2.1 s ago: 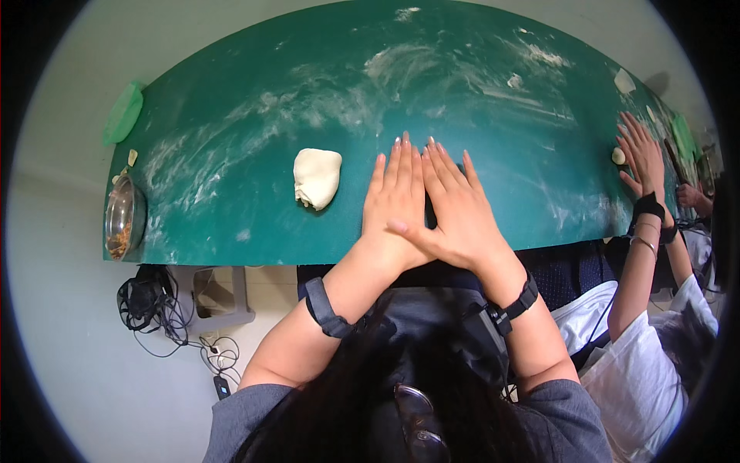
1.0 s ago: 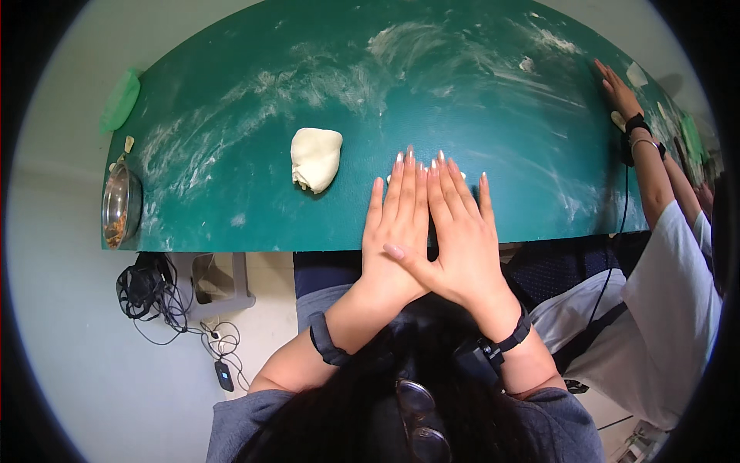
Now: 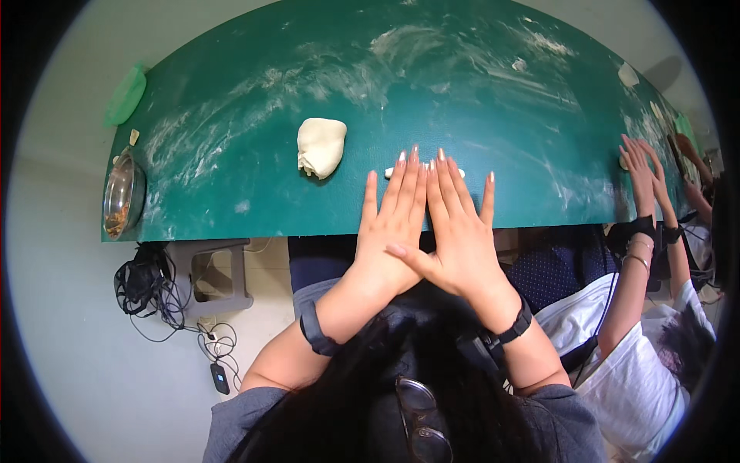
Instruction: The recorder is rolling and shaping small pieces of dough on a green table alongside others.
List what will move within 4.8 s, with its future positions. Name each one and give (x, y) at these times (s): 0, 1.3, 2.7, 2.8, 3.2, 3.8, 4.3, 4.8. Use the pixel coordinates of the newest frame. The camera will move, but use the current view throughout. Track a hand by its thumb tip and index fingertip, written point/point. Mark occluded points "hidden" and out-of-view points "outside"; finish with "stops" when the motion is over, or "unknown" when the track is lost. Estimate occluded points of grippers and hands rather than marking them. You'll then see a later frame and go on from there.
small piece of dough: (425, 170) hidden (415, 174) (418, 154) (414, 179) (412, 178) (406, 158) (416, 179)
left hand: (436, 235)/(424, 166) (438, 168)/(412, 99) (421, 227)/(403, 162) (420, 201)/(398, 137) (414, 241)/(403, 177) (424, 245)/(399, 176) (415, 208)/(387, 142) (401, 226)/(385, 159)
right hand: (390, 244)/(436, 165) (390, 160)/(420, 102) (376, 249)/(416, 165) (374, 213)/(412, 138) (376, 265)/(417, 176) (380, 259)/(416, 177) (380, 211)/(411, 139) (436, 197)/(438, 154)

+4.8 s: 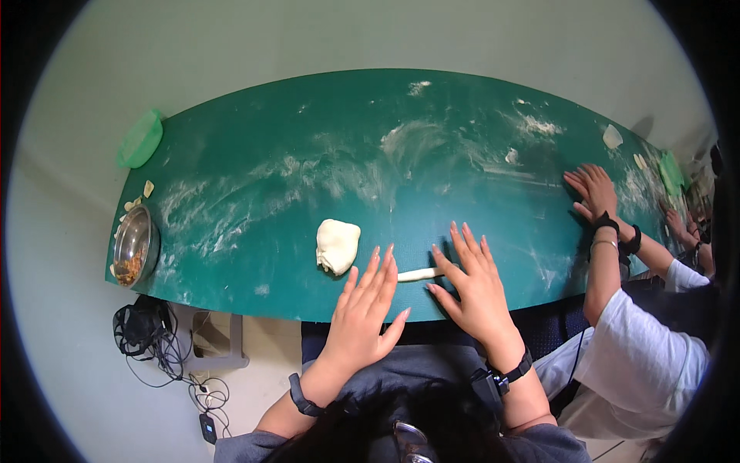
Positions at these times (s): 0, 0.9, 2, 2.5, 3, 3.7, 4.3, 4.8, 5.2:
small piece of dough: (419, 274) (445, 266) (435, 260) (434, 262) (439, 261) (439, 262) (440, 264) (442, 262) (445, 250)
left hand: (404, 314)/(394, 260) (439, 288)/(428, 247) (430, 341)/(443, 302) (435, 342)/(441, 296) (435, 340)/(442, 294) stops
right hand: (434, 287)/(438, 251) (441, 263)/(446, 251) (439, 249)/(444, 240) (429, 244)/(437, 243) (424, 241)/(447, 241) (441, 258)/(449, 248) (434, 257)/(455, 247) (440, 246)/(451, 242) (441, 229)/(452, 225)

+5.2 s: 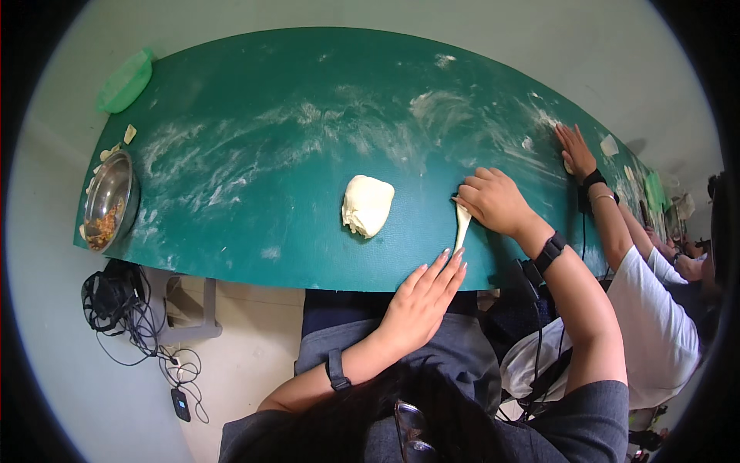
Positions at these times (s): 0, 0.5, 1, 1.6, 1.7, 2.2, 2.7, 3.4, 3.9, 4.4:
right hand: (458, 202)/(468, 200) (457, 262)/(467, 202) (463, 201)/(473, 200) (457, 224)/(476, 219) (452, 226)/(468, 221) (451, 207)/(466, 206) (451, 216)/(476, 217) (449, 267)/(472, 224) (424, 260)/(472, 221) (426, 266)/(471, 216)

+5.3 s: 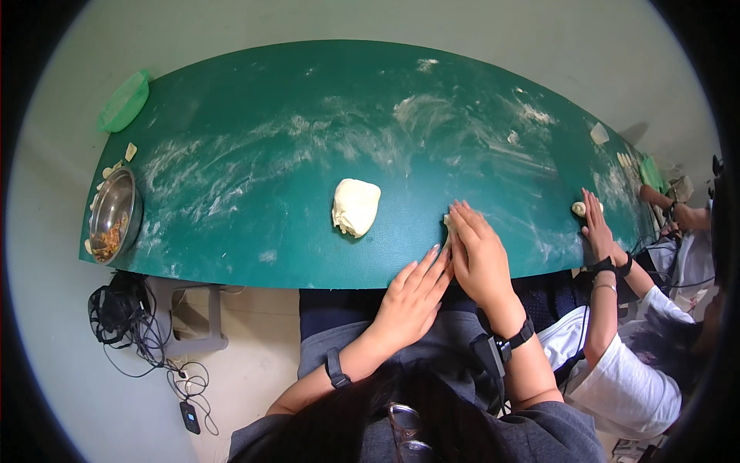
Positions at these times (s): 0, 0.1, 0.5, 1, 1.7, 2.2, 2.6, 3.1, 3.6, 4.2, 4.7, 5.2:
small piece of dough: (447, 229) (448, 231) (446, 248) (447, 238) (441, 240) (440, 253) (438, 245) (434, 242) (430, 248) (437, 249) stops
left hand: (437, 306)/(448, 268) (437, 307)/(446, 273) (421, 308)/(435, 277) (411, 294)/(428, 269) (437, 237)/(444, 218) (428, 282)/(442, 243) (436, 296)/(435, 245) (432, 295)/(424, 234) (431, 254)/(430, 198) (434, 307)/(433, 251) (442, 286)/(435, 223) (444, 285)/(436, 210)
right hand: (454, 236)/(453, 213) (451, 248)/(455, 218) (408, 295)/(456, 236) (437, 278)/(462, 210) (447, 239)/(450, 224) (440, 287)/(448, 250) (419, 301)/(443, 248) (401, 311)/(444, 241) (401, 267)/(444, 207) (411, 312)/(444, 252) (413, 288)/(448, 227) (417, 271)/(449, 214)

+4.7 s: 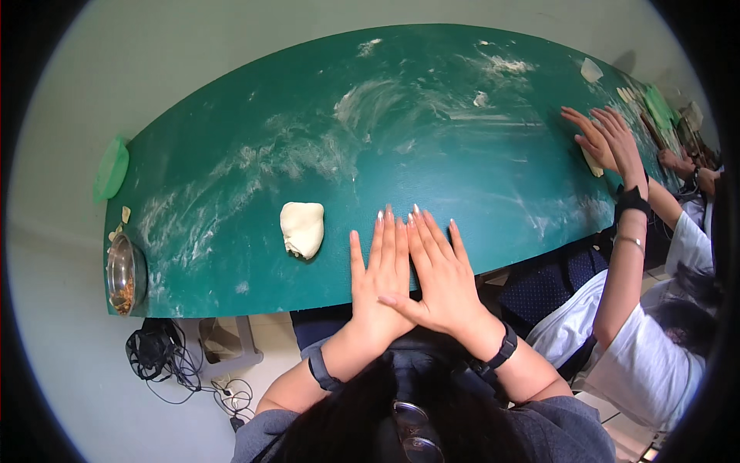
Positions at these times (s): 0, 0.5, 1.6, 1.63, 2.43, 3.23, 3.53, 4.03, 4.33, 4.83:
small piece of dough: (405, 247) (405, 245) (413, 216) (412, 216) (413, 229) (412, 214) (412, 209) (414, 229) stops
left hand: (423, 285)/(398, 221) (421, 285)/(396, 208) (418, 254)/(394, 189) (419, 257)/(397, 193) (421, 293)/(404, 230) (427, 264)/(401, 195) (412, 244)/(395, 182) (420, 269)/(404, 210) (426, 298)/(410, 235) (418, 258)/(395, 201)
right hand: (381, 296)/(413, 223) (382, 278)/(412, 208) (427, 218)/(421, 202) (426, 222)/(419, 204) (419, 281)/(417, 239) (420, 254)/(416, 199) (416, 216)/(414, 184) (422, 243)/(418, 214) (423, 277)/(425, 237) (379, 274)/(413, 204)

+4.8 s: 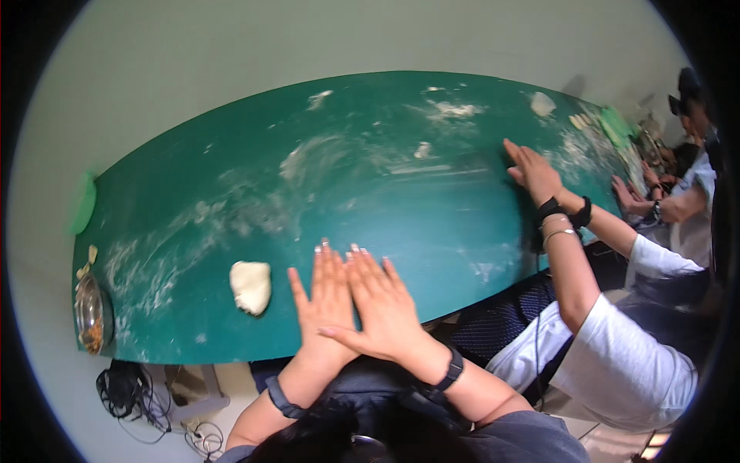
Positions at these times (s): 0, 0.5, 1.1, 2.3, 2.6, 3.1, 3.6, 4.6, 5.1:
small piece of dough: (360, 283) (356, 280) hidden hidden (363, 281) (365, 309) (356, 311) (343, 281) (343, 272)
left hand: (365, 308)/(340, 256) (368, 341)/(348, 279) (366, 298)/(330, 242) (385, 325)/(362, 275) (369, 296)/(356, 274) (364, 311)/(347, 278) (340, 315)/(337, 284) (342, 321)/(322, 286) (369, 328)/(342, 277)
right hand: (327, 326)/(356, 259) (335, 351)/(361, 281) (318, 309)/(341, 244) (368, 334)/(374, 282) (382, 299)/(380, 263) (378, 316)/(373, 299) (366, 298)/(367, 312) (346, 282)/(346, 252) (360, 292)/(352, 250)

